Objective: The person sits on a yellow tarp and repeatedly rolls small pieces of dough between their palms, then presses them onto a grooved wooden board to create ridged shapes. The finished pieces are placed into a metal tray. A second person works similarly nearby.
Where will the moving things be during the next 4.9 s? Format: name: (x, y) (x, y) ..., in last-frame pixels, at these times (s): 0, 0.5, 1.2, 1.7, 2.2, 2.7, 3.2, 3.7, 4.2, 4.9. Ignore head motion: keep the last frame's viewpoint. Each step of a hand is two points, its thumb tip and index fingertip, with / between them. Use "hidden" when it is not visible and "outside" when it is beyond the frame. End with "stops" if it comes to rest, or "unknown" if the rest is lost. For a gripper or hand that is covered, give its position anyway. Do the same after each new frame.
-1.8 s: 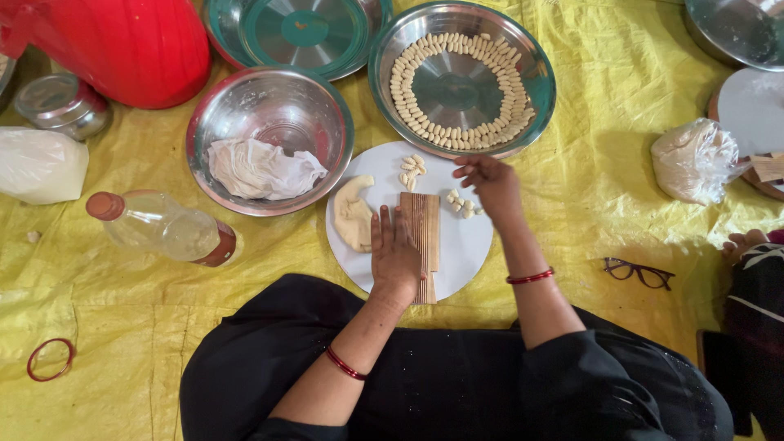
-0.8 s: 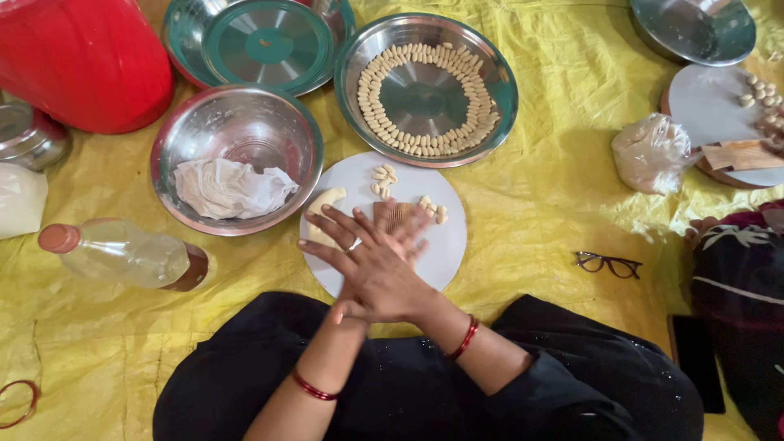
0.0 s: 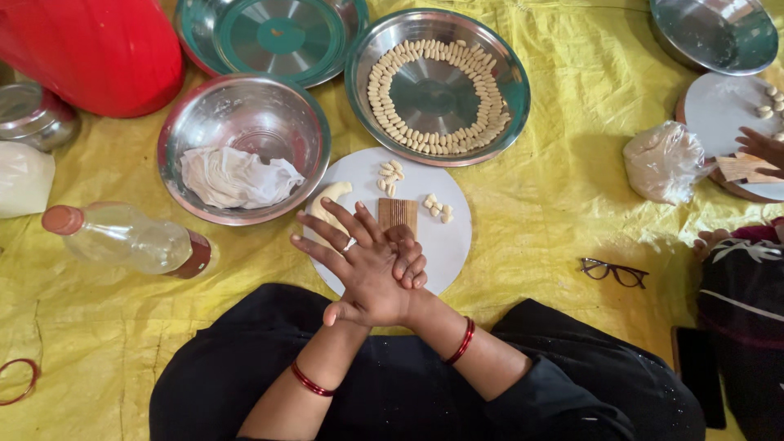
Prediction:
small dough piece: hidden (360, 251) (386, 237) (401, 229) (404, 215) hidden hidden hidden hidden hidden
small dough piece: hidden hidden hidden hidden hidden hidden (450, 213) (429, 216) hidden hidden
left hand: (359, 221)/(413, 239) (323, 203)/(384, 179) (389, 268)/(392, 255) (395, 279)/(395, 266) (402, 275)/(396, 265) (275, 193)/(272, 181) (360, 213)/(365, 195) (359, 207)/(369, 195) (348, 211)/(393, 181) (361, 217)/(426, 192)
right hand: (320, 317)/(301, 241) (363, 260)/(357, 238) (403, 233)/(406, 224) (398, 222)/(401, 208) (408, 224)/(414, 209) (445, 193)/(441, 186) (449, 224)/(454, 205) (424, 229)/(430, 212) (341, 268)/(339, 201) (336, 320)/(328, 226)

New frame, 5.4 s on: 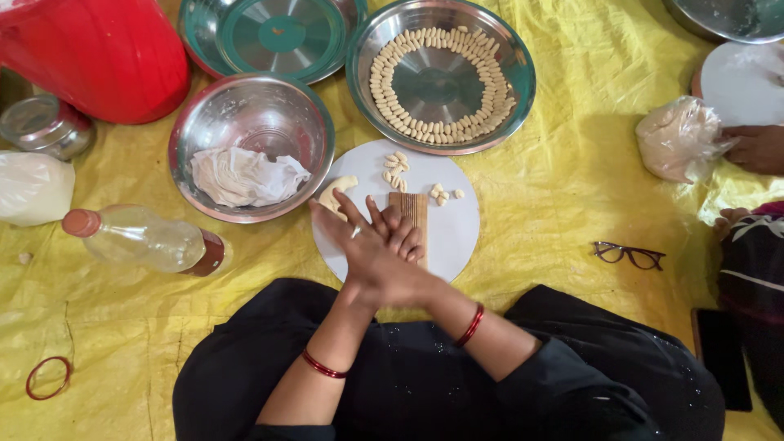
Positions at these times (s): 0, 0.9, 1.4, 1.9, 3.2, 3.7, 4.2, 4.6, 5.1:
small dough piece: hidden hidden hidden hidden hidden hidden hidden (396, 253) (416, 211)
left hand: (359, 199)/(393, 220) (415, 262)/(392, 199) (408, 272)/(397, 217) (408, 274)/(393, 233) (374, 201)/(418, 183) (378, 214)/(411, 185) (410, 235)/(429, 227) (365, 211)/(410, 206) (418, 223)/(404, 207)
right hand: (343, 290)/(324, 230) (415, 222)/(421, 211) (406, 212)/(416, 196) (418, 188)/(430, 173) (354, 261)/(330, 209) (324, 293)/(310, 217) (330, 265)/(332, 197) (381, 206)/(369, 180) (413, 213)/(416, 205)

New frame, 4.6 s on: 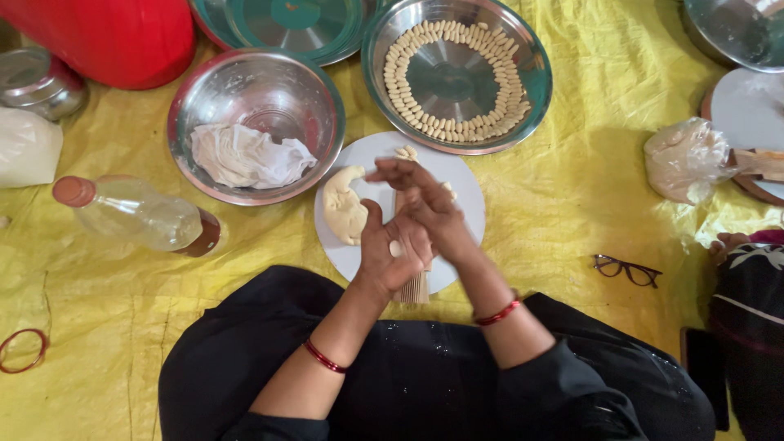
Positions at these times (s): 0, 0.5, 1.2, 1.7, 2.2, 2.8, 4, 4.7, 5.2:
small dough piece: (394, 249) (416, 206) (413, 214) (414, 204) hidden hidden hidden hidden hidden
left hand: (364, 202)/(413, 202) (419, 219)/(403, 201) (402, 272)/(391, 257) (403, 272)/(390, 253) (405, 268)/(392, 266) (393, 258)/(391, 253) (359, 277)/(358, 279) (387, 327)/(372, 310) (379, 331)/(364, 317)
right hand: (390, 199)/(378, 171) (413, 208)/(416, 200) (410, 207)/(417, 193) (415, 215)/(423, 202) (454, 172)/(463, 168) (423, 189)/(418, 185) (447, 297)/(448, 294) (435, 300)/(439, 295) (438, 300)/(439, 296)

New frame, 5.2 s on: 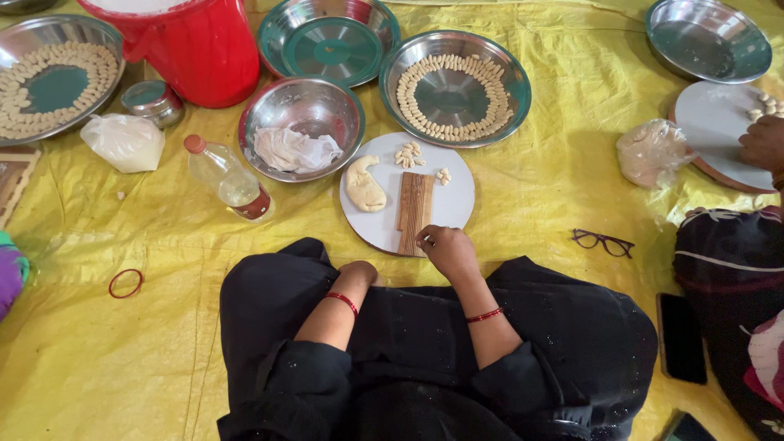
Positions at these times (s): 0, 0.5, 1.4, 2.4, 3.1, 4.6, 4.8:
left hand: (380, 292)/(370, 284) (388, 239)/(389, 247) (386, 179)/(394, 179) (509, 197)/(537, 176) (516, 123)/(538, 100) (403, 180)/(409, 171) (373, 164)/(407, 158)
right hand: (418, 242)/(420, 241) (464, 219)/(462, 215) (439, 179)/(439, 171) (447, 183)/(443, 182) (451, 180)/(447, 180) (441, 172)/(442, 164) (395, 180)/(396, 163)

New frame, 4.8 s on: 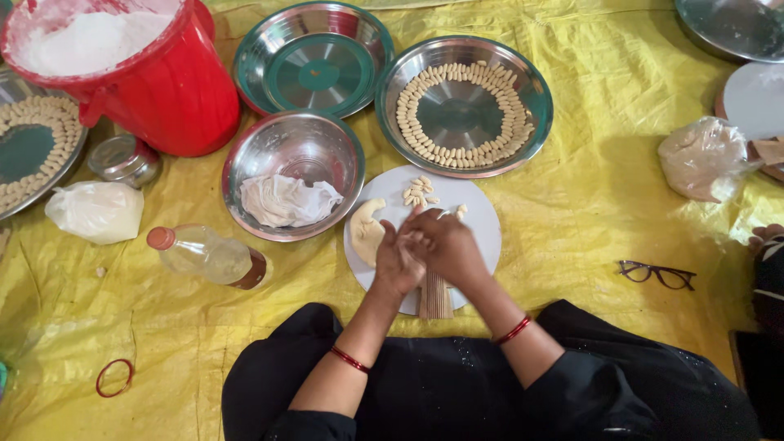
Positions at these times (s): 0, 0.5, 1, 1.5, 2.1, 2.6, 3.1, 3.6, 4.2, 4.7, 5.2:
left hand: (386, 218)/(425, 207) (400, 221)/(435, 199) (414, 228)/(454, 214) (387, 228)/(437, 207) (409, 242)/(424, 249) (403, 240)/(417, 249) (409, 245)/(450, 239) (392, 220)/(423, 221) (426, 229)/(421, 233) (429, 282)/(412, 241) (409, 267)/(413, 241)
right hand: (416, 244)/(414, 223) (380, 264)/(387, 200) (383, 276)/(372, 212) (358, 305)/(344, 240) (361, 315)/(350, 244) (353, 318)/(341, 245) (362, 298)/(355, 232) (385, 255)/(370, 230) (448, 220)/(451, 213) (426, 250)/(427, 242) (420, 245)/(425, 236)

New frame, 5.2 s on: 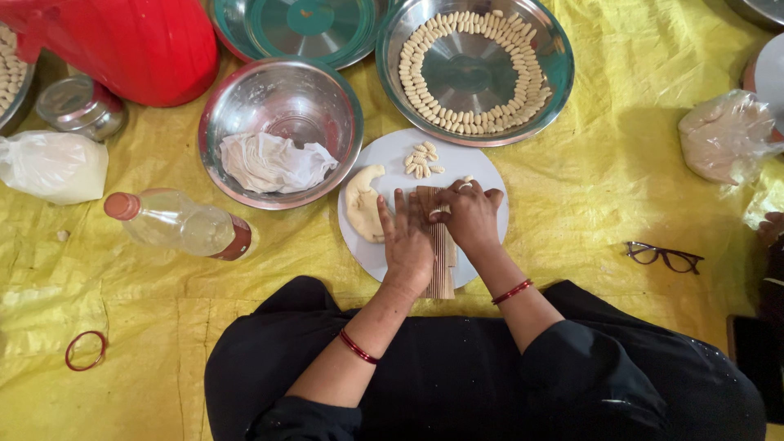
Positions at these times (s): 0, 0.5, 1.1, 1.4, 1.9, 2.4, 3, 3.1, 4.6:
left hand: (416, 242)/(421, 214) (416, 247)/(421, 204) (434, 259)/(419, 220) (429, 262)/(412, 241) (436, 216)/(428, 197) (384, 182)/(438, 167) (399, 199)/(458, 171) (380, 192)/(425, 156) (334, 181)/(402, 146)
right hand: (429, 219)/(435, 209) (435, 198)/(438, 184) (438, 201)/(445, 189) (472, 170)/(471, 160) (465, 191)/(470, 179) (397, 232)/(407, 199) (354, 304)/(335, 217) (355, 291)/(344, 209) (399, 225)/(392, 221)

